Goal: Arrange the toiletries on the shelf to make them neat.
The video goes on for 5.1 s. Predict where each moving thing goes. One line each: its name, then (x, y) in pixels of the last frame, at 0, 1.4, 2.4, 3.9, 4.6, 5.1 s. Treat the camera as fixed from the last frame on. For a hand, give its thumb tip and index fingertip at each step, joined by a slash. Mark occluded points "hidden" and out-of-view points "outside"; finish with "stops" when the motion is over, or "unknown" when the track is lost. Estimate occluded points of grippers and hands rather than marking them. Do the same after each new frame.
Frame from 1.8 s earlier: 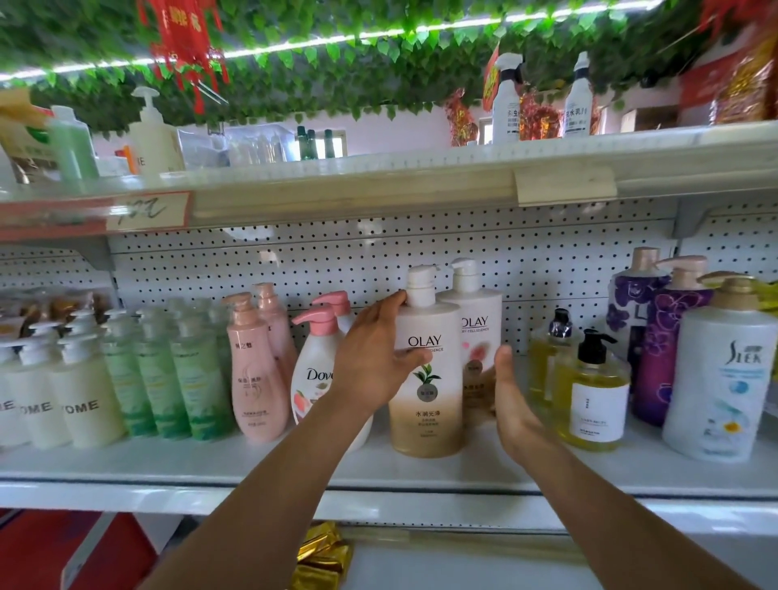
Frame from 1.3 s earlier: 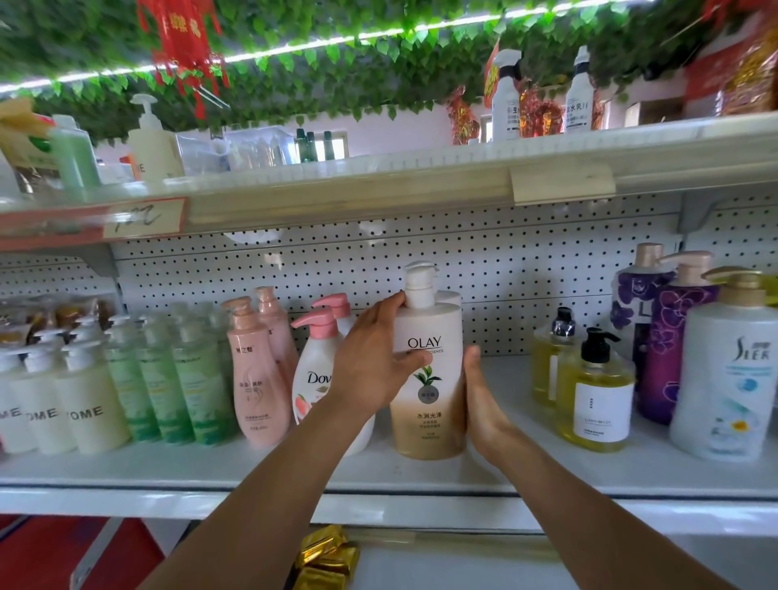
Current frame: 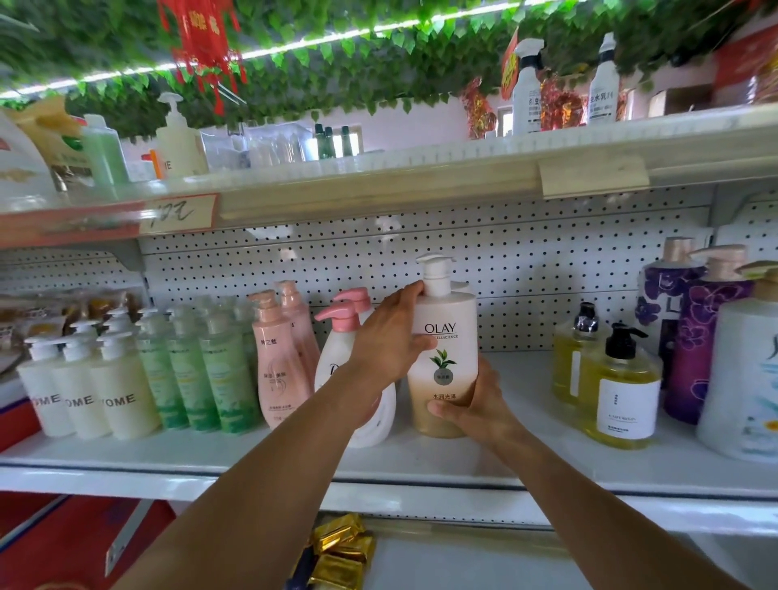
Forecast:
yellow bottle with black pump and white label: (620, 395) (620, 395) (630, 398) (622, 393) (574, 401) (553, 402)
yellow bottle with black and silver pump: (575, 359) (575, 359) (575, 359) (568, 357) (523, 351) (514, 347)
left hand: (433, 336)/(422, 280) (431, 339)/(416, 290) (641, 439)/(587, 386) (614, 322)/(602, 302) (540, 328)/(548, 313) (529, 326)/(538, 304)
right hand: (427, 412)/(455, 357) (434, 437)/(454, 402) (623, 438)/(646, 386) (603, 429)/(629, 385) (555, 435)/(578, 388) (532, 440)/(557, 392)

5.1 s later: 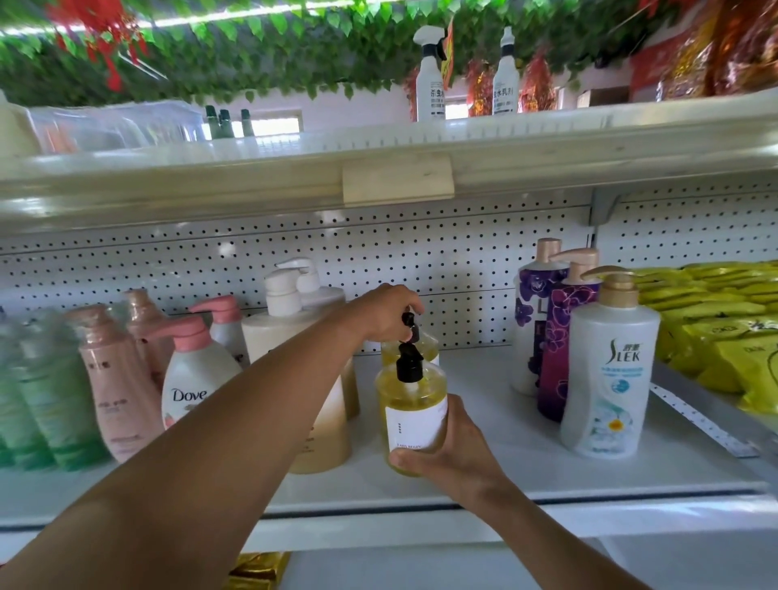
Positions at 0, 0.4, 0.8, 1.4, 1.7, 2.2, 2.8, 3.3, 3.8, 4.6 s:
yellow bottle with black pump and white label: (413, 417) (413, 411) (409, 402) (404, 416) (401, 419) (401, 427) (416, 426) stops
yellow bottle with black and silver pump: (401, 353) (402, 349) (407, 347) (423, 367) stops
white Slek bottle with gold pump: (609, 378) (609, 378) (609, 378) (609, 378) (609, 378) (609, 378) (610, 377) (541, 388) (490, 389) (485, 383)
magenta floral Lux pump bottle: (562, 348) (562, 348) (562, 348) (562, 348) (562, 348) (562, 348) (562, 348) (562, 348) (562, 348) (566, 376)
left hand: (408, 332)/(421, 309) (407, 325)/(420, 309) (413, 313)/(419, 316) (410, 367)/(417, 345) (413, 370)/(416, 348) (424, 377)/(419, 330) (591, 350)/(566, 298) (544, 321)/(498, 291) (519, 351)/(503, 275) (497, 374)/(495, 274)
right hand: (390, 460)/(421, 405) (388, 451)/(423, 401) (385, 443)/(421, 395) (377, 458)/(417, 406) (378, 462)/(412, 407) (438, 471)/(458, 423) (593, 420)/(635, 376) (536, 430)/(560, 391) (548, 378)/(577, 344) (536, 361)/(586, 327)

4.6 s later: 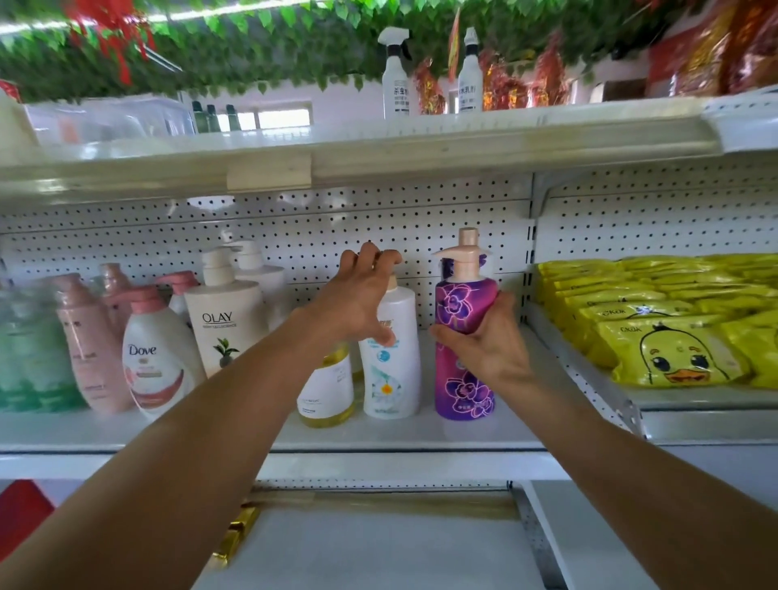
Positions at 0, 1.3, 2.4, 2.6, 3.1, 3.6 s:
white and purple Lux bottle: (467, 243) (492, 312) (555, 344) stops
left hand: (395, 342)/(399, 256) (408, 336)/(402, 258) (409, 328)/(401, 262) (405, 319)/(405, 269) stops
right hand: (431, 332)/(480, 305) (460, 271)/(470, 255) (520, 299)/(556, 274) (521, 312)/(556, 275) (523, 313)/(556, 277) (525, 311)/(568, 273)

